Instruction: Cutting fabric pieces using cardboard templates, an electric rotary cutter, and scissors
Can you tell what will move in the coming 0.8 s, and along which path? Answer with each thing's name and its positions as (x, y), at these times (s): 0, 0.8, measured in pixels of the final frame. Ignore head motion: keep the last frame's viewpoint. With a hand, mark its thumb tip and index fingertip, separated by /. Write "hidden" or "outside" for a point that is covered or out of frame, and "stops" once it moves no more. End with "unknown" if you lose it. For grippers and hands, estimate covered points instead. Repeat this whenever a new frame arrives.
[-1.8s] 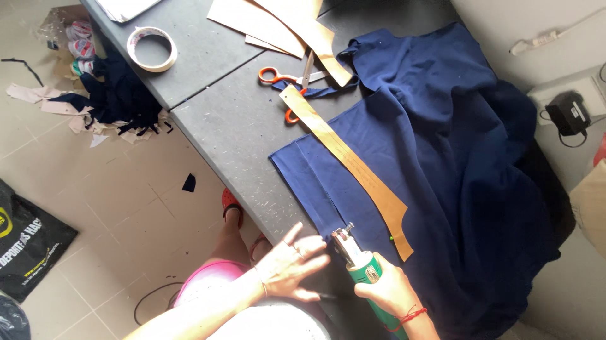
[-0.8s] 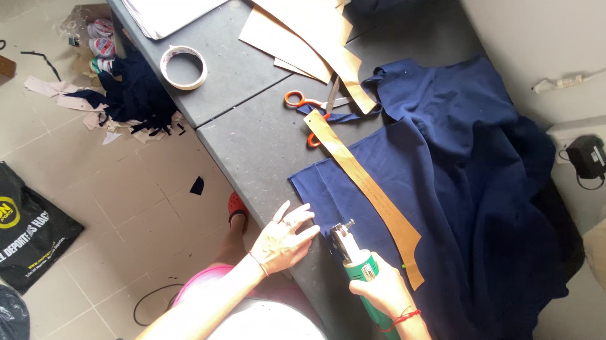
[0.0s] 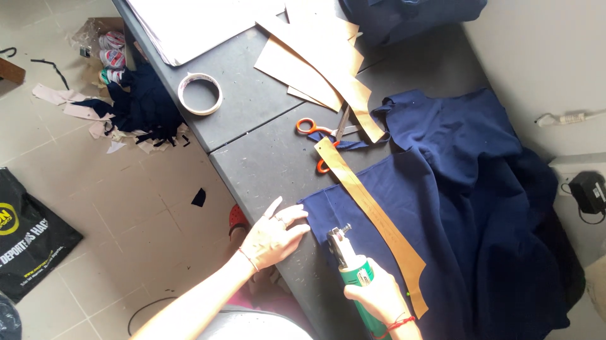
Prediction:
green electric rotary cutter: (357, 275) (342, 243)
right hand: (346, 289)/(351, 275) (328, 256)/(338, 243)

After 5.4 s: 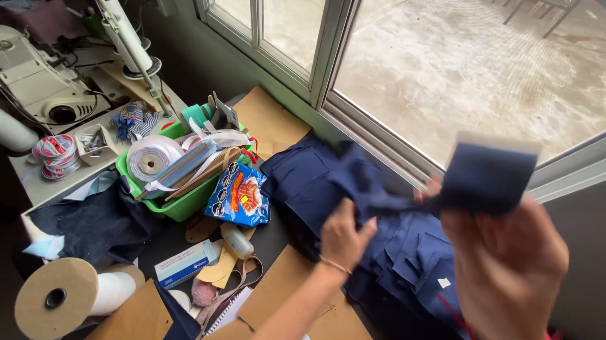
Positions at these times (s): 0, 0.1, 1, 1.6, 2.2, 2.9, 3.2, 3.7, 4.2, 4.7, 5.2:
navy fabric strip: (398, 201) (416, 168) hidden hidden hidden hidden hidden hidden hidden hidden hidden
left hand: (370, 216)/(353, 211) (391, 235)/(370, 228) outside/(339, 310) outside outside outside outside outside outside outside outside
right hand: (439, 217)/(460, 190) (423, 182)/(447, 138) outside outside outside unknown

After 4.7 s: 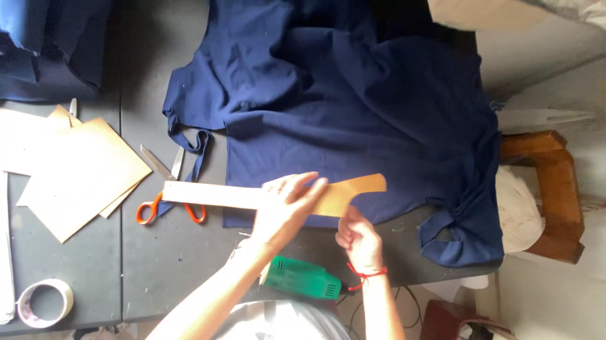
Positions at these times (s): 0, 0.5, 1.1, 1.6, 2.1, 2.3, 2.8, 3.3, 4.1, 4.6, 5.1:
long curved cardboard template: (275, 198) (292, 202) (335, 206) (323, 206) (324, 205) (324, 208) (324, 209) (323, 211) (322, 206) (336, 202) (331, 204)
left hand: (310, 202)/(326, 181) (331, 223)/(348, 205) (205, 210)/(207, 198) (233, 208)/(221, 201) (232, 207)/(225, 200) (234, 204)/(227, 206) (228, 202)/(223, 206) (229, 203)/(221, 205) (396, 201)/(398, 197) (405, 196)/(413, 190) (399, 195)/(409, 189)
right hand: (350, 224)/(344, 214) (353, 204)/(348, 217) (384, 211)/(388, 221) (378, 206)/(387, 209) (380, 208)/(388, 210) (382, 212)/(388, 214) (380, 212)/(389, 214) (381, 214)/(388, 215) (424, 191)/(426, 187) (421, 193)/(422, 189) (408, 197)/(412, 195)

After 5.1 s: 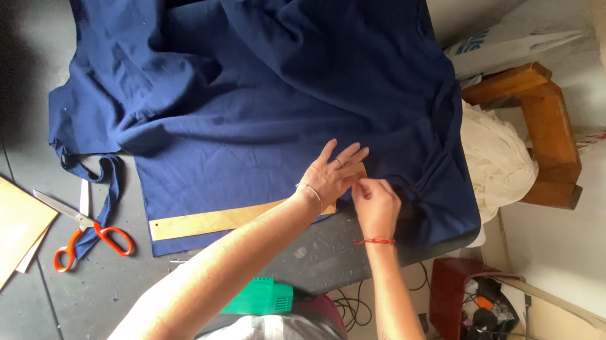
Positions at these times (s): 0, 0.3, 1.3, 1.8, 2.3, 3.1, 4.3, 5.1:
long curved cardboard template: (260, 213) (260, 214) (251, 216) (246, 219) (227, 235) (229, 234) (236, 237) (242, 231)
small green chalk piece: hidden hidden hidden (314, 180) (142, 234) hidden (169, 246) (324, 226)
left hand: (347, 183)/(358, 174) (345, 187)/(364, 173) (315, 223)/(327, 208) (249, 239)/(255, 220) (176, 279)/(153, 252) (196, 265)/(176, 233) (148, 238)/(139, 238) (135, 243)/(135, 249)
right hand: (356, 185)/(359, 182) (340, 201)/(340, 196) (340, 173)/(342, 170) (317, 181)/(318, 176) (142, 230)/(135, 228) (284, 207)/(279, 206) (168, 250)/(170, 240) (326, 228)/(331, 224)

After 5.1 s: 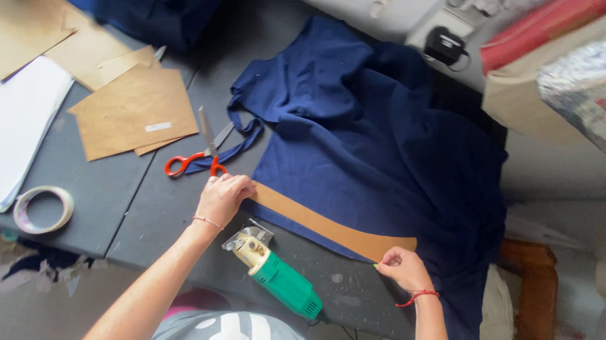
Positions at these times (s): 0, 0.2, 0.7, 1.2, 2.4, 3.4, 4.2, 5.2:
green electric rotary cutter: (276, 276) (276, 276) (276, 276) (276, 276) (263, 276) (366, 312) (369, 286) (420, 310)
long curved cardboard template: (331, 229) (340, 233) (443, 289) outside hidden hidden hidden hidden
small green chalk piece: (376, 265) (378, 281) (386, 277) stops
left hand: (248, 188)/(247, 192) (274, 197)/(281, 198) (359, 336)/(367, 329) outside (254, 251)/(266, 248) (379, 245)/(385, 251) (373, 244)/(379, 246) (372, 255)/(383, 259)
right hand: (378, 268)/(385, 266) (380, 284)/(383, 282) (374, 336)/(385, 308) outside (262, 296)/(280, 281) (373, 293)/(379, 298) (394, 255)/(389, 269) (423, 294)/(422, 294)

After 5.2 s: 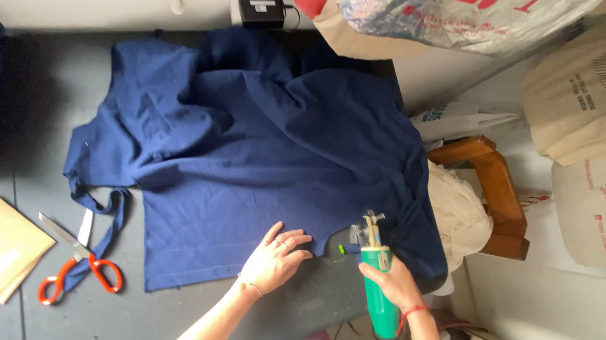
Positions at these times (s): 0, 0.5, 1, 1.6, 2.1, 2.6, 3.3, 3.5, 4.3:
green electric rotary cutter: (378, 271) (378, 250) (384, 242) (382, 245) (394, 228) (380, 204) (352, 214) (346, 219) (294, 241)
left hand: (298, 258)/(309, 257) (353, 314)/(349, 324) (360, 320)/(359, 330) (311, 291)/(318, 263) (344, 307)/(344, 272) (384, 298)/(378, 307) (332, 288)/(329, 284) (329, 289)/(327, 290) (324, 297)/(325, 288)
right hand: (362, 266)/(367, 261) (361, 246)/(364, 242) (371, 245)/(372, 230) (372, 251)/(376, 241) (390, 239)/(383, 217) (395, 221)/(380, 203) (369, 229)/(353, 213) (362, 233)/(346, 217) (308, 259)/(300, 241)

